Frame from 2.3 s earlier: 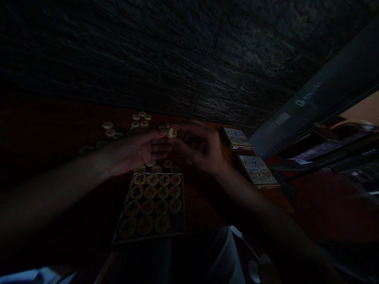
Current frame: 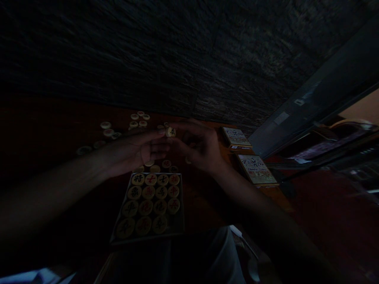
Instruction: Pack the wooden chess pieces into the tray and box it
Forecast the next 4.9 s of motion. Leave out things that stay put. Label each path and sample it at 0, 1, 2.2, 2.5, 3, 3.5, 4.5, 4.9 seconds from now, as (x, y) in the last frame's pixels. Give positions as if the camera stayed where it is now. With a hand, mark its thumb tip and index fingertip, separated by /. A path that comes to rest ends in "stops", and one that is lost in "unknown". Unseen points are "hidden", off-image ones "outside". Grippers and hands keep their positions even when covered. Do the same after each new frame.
round wooden chess piece with black character: (171, 133) (189, 118) (185, 122) (184, 122) (184, 123) (184, 121) (180, 210) (179, 209)
square tray of chess pieces: (151, 204) (151, 204) (151, 204) (151, 204) (151, 204) (155, 196) (157, 193) (157, 193)
left hand: (168, 132)/(170, 133) (175, 156)/(174, 154) (169, 171)/(171, 168) (170, 170)/(172, 166) (170, 169)/(173, 165) (171, 166)/(173, 161) (171, 149)/(171, 148) (170, 148)/(171, 149)
right hand: (170, 141)/(167, 128) (185, 123)/(188, 117) (182, 126)/(183, 120) (181, 126)/(183, 121) (181, 127)/(182, 121) (181, 126)/(183, 120) (189, 221)/(175, 210) (189, 222)/(175, 209)

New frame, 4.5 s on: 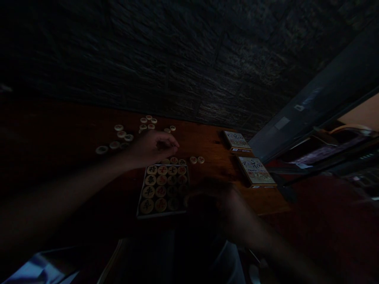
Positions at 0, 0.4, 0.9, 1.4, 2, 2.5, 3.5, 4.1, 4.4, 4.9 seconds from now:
round wooden chess piece with red character: (143, 121) (143, 121) (143, 121) (143, 121) (143, 121) (145, 120) (165, 127) (174, 132) (176, 133) (175, 130)
left hand: (178, 149)/(178, 149) (177, 149)/(178, 150) (176, 146)/(177, 147) (136, 107)/(141, 105) (119, 108)/(126, 106) (145, 126)/(151, 128) (170, 128)/(169, 121) (177, 133)/(176, 128) (180, 138)/(178, 130) (179, 133)/(177, 128)
right hand: (195, 212)/(183, 201) (194, 214)/(182, 201) (195, 214)/(179, 207) (188, 127)/(183, 128) (190, 133)/(184, 133) (190, 134)/(184, 135) (180, 128)/(177, 133) (173, 130)/(172, 129) (173, 131)/(175, 133) (174, 131)/(173, 129)

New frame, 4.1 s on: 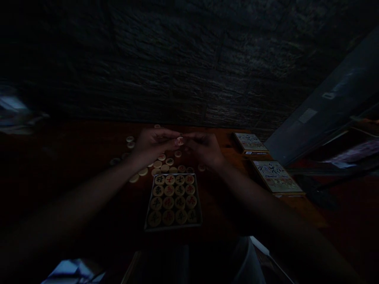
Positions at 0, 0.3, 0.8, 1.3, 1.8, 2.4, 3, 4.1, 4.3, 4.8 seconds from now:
right hand: (179, 140)/(178, 138) (178, 141)/(181, 142) (179, 140)/(179, 138) (177, 137)/(181, 145) (174, 145)/(177, 138) (179, 135)/(180, 145) (179, 136)/(181, 143) (180, 145)/(176, 136) (181, 141)/(180, 132) (180, 139)/(183, 135)

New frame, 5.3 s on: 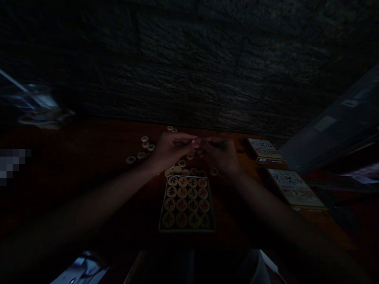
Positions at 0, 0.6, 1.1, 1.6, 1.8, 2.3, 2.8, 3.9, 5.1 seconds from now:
left hand: (200, 146)/(201, 140) (202, 151)/(202, 139) (200, 141)/(201, 139) (202, 150)/(201, 143) (200, 142)/(200, 138) (198, 140)/(196, 138) (197, 137)/(197, 134) (197, 140)/(198, 145) (199, 140)/(197, 146)
right hand: (194, 140)/(195, 146) (192, 142)/(194, 145) (191, 148)/(195, 141) (193, 142)/(195, 146) (195, 138)/(194, 143) (193, 145)/(192, 140) (192, 146)/(192, 138) (192, 149)/(190, 139) (192, 150)/(190, 139)

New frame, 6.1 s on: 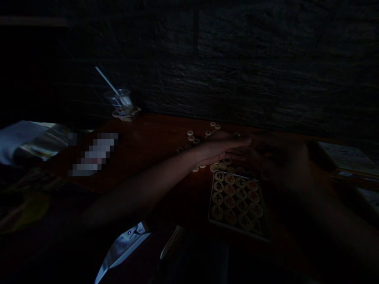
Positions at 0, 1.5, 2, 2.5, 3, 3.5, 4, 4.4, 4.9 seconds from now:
round wooden chess piece with red character: (250, 140) (247, 140) (247, 137) (247, 139) (252, 139) (248, 140) (246, 151) (275, 199) (262, 225)
left hand: (255, 139)/(252, 145) (252, 144)/(252, 143) (251, 142)/(251, 136) (253, 146)/(252, 137) (254, 136)/(253, 137) (253, 139)/(254, 139) (246, 148)/(250, 133) (252, 151)/(256, 144) (250, 151)/(253, 145)
right hand: (246, 149)/(242, 137) (249, 138)/(244, 138) (250, 138)/(247, 136) (249, 137)/(245, 142) (250, 143)/(248, 139) (251, 146)/(245, 136) (246, 157)/(235, 150) (274, 200)/(267, 194) (272, 235)/(259, 223)

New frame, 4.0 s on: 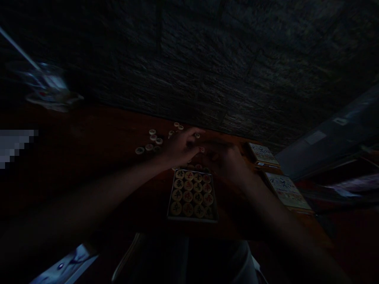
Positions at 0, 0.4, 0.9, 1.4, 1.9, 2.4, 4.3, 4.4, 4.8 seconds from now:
round wooden chess piece with red character: (203, 150) (221, 188) (212, 210) (211, 211) (209, 213) (209, 213) (209, 213) (209, 213) hidden
printed chess box lid: (287, 191) (287, 191) (287, 191) (287, 191) (287, 191) hidden hidden (285, 195) (230, 179)
left hand: (203, 148)/(206, 135) (207, 150)/(210, 144) (206, 150)/(208, 145) (204, 150)/(207, 145) (201, 146)/(205, 141) (178, 105)/(181, 103) (186, 141)/(189, 146) (195, 157)/(196, 161) (211, 168)/(204, 169)
right hand: (202, 155)/(194, 149) (220, 189)/(216, 184) (218, 216)/(210, 209) (224, 222)/(211, 218) (228, 212)/(214, 209) (237, 157)/(231, 158) unknown

